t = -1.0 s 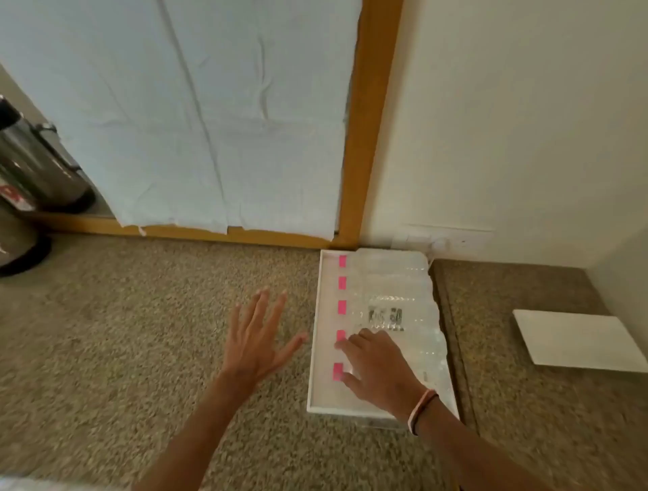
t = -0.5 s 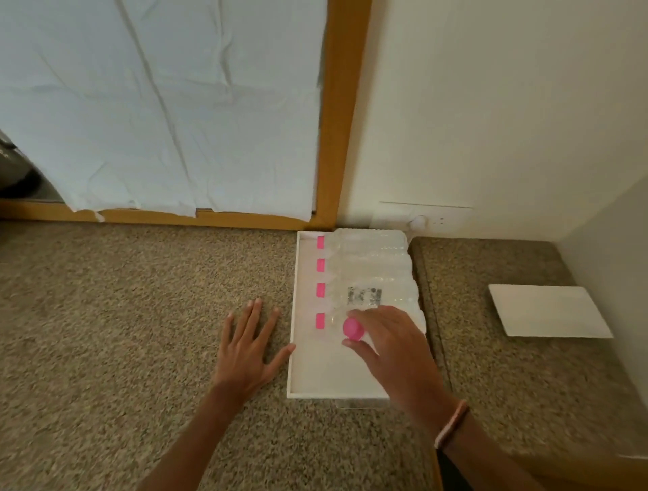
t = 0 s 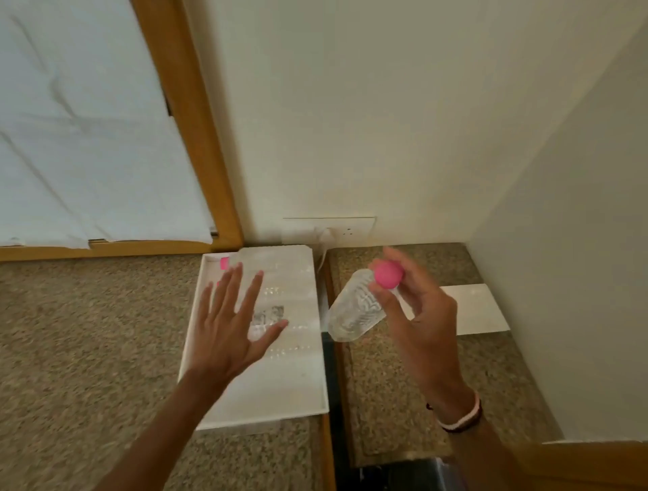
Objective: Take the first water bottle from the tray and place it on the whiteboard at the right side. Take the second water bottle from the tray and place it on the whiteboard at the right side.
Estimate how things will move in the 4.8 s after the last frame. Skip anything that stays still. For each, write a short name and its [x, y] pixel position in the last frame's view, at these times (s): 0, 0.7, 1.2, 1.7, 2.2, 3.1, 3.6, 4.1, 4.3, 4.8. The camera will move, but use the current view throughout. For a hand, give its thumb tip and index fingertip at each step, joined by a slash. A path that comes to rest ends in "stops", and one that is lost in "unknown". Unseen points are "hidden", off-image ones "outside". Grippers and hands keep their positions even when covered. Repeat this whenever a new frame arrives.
clear water bottle with pink cap: [360, 302] [451, 287] [455, 293] stops
clear water bottle with pink cap: [271, 349] [271, 349] [271, 349] [271, 349] [270, 340] [291, 285] [560, 184] [485, 284] stops
left hand: [282, 320]/[258, 272] [411, 338]/[382, 307] [414, 338]/[382, 306] [325, 325]/[295, 279] [178, 378]/[157, 341] [225, 341]/[204, 306] [392, 300]/[363, 262] [411, 333]/[382, 298] [415, 339]/[386, 308] [414, 333]/[384, 300]
right hand: [373, 286]/[387, 250] [458, 280]/[458, 262] [447, 282]/[454, 263] [379, 263]/[382, 251] [224, 356]/[211, 348] [287, 271]/[302, 238] [603, 164]/[632, 133] [497, 277]/[507, 250] [490, 280]/[493, 259] [493, 274]/[488, 260]

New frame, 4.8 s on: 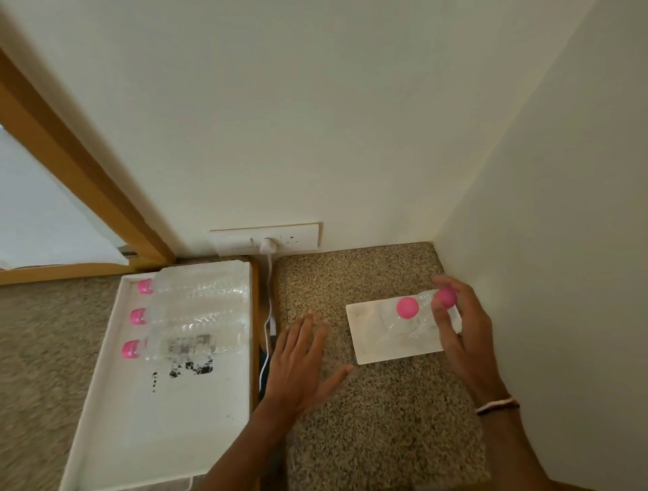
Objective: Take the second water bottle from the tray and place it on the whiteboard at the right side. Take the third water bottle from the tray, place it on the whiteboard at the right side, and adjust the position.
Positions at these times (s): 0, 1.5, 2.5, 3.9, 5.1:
clear water bottle with pink cap: [186, 342] [153, 352] [492, 215] [464, 299] [422, 312]
small white rectangular board: [407, 328] [407, 328] [407, 328] [407, 328] [377, 331]
left hand: [352, 365]/[326, 322] [64, 445]/[64, 403] [323, 329]/[296, 284] [380, 352]/[346, 309] [356, 349]/[336, 315]
right hand: [437, 299]/[434, 279] [130, 346]/[143, 315] [533, 194]/[572, 156] [456, 312]/[479, 277] [403, 353]/[415, 311]

